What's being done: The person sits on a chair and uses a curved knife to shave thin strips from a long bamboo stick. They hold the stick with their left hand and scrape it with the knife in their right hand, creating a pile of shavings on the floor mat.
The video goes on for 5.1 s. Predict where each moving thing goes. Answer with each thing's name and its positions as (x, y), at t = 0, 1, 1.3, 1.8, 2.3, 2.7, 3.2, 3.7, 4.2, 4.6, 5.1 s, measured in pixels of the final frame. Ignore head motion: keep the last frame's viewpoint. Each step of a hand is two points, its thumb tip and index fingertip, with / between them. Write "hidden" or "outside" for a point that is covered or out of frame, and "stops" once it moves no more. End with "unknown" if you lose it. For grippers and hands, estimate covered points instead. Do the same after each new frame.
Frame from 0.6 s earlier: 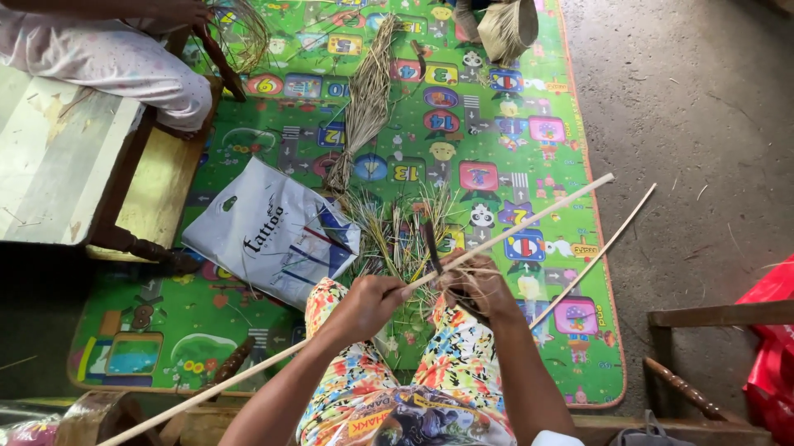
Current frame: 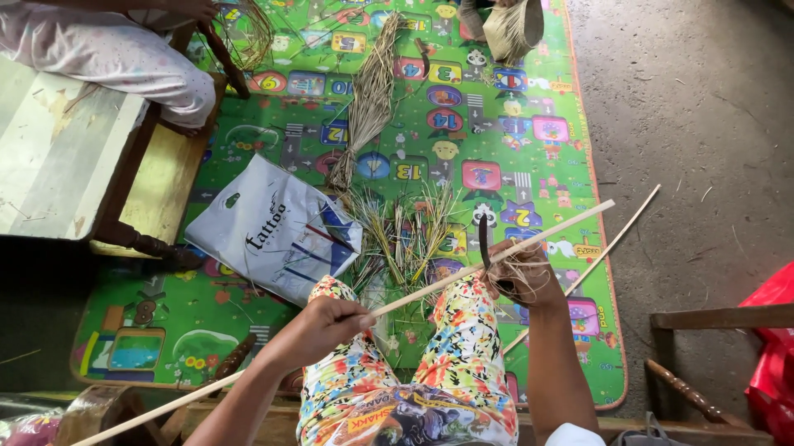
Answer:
long bamboo stick: (347, 325) (340, 308) (351, 309) (332, 327) (333, 314) (344, 314) (333, 327) (271, 345) (327, 317) (319, 323) (316, 334)
curved knife with dark handle: (489, 264) (441, 271) (449, 272) (533, 245) (442, 284) (434, 281) (490, 257) (546, 242) (405, 291) (447, 274) (461, 260)
left hand: (373, 321)/(355, 341) (383, 291)/(388, 290) (393, 295)/(401, 296) (348, 325)/(351, 337) (362, 296)/(367, 309) (382, 296)/(384, 302) (337, 332)/(345, 319) (260, 359)/(270, 353) (356, 299)/(368, 286) (344, 313)/(346, 309) (314, 345)/(317, 329)
right hand: (500, 269)/(489, 256) (440, 270)/(434, 249) (440, 268)/(443, 264) (531, 226)/(529, 227) (432, 267)/(427, 255) (429, 274)/(431, 274) (490, 244)/(484, 248) (550, 218)/(548, 212) (395, 282)/(398, 283) (439, 261)/(428, 255) (466, 252)/(458, 245)

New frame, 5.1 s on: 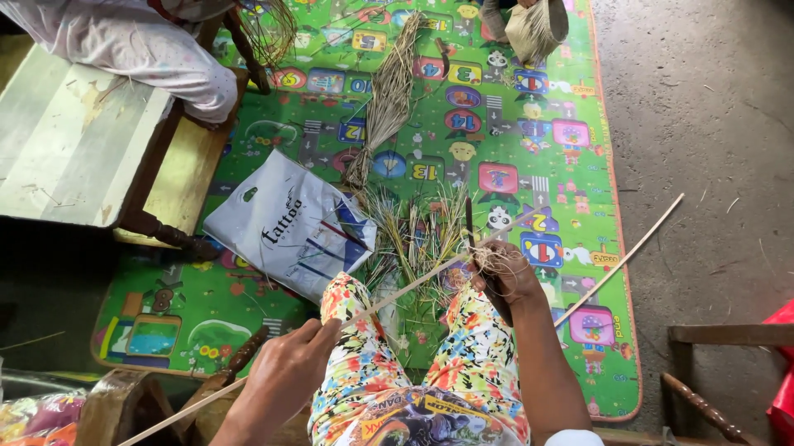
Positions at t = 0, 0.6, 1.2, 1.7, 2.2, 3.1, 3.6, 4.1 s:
long bamboo stick: (333, 331) (323, 339) (326, 326) (321, 331) (320, 340) (379, 322) (377, 333) (368, 335)
curved knife with dark handle: (480, 264) (506, 259) (431, 285) (479, 282) (533, 268) (466, 277) (504, 277) (576, 250)
left hand: (332, 342)/(335, 326) (305, 366)/(318, 342) (343, 323)/(353, 303) (339, 331)/(343, 316) (288, 364)/(304, 339) (365, 341)/(366, 320) (339, 365)/(342, 339) (308, 378)/(308, 355)
right hand: (485, 256)/(477, 249) (497, 245)/(494, 238) (426, 273)/(420, 266) (473, 254)/(476, 251) (522, 255)/(519, 231) (484, 305)/(468, 276) (541, 263)/(507, 271) (584, 256)/(562, 249)

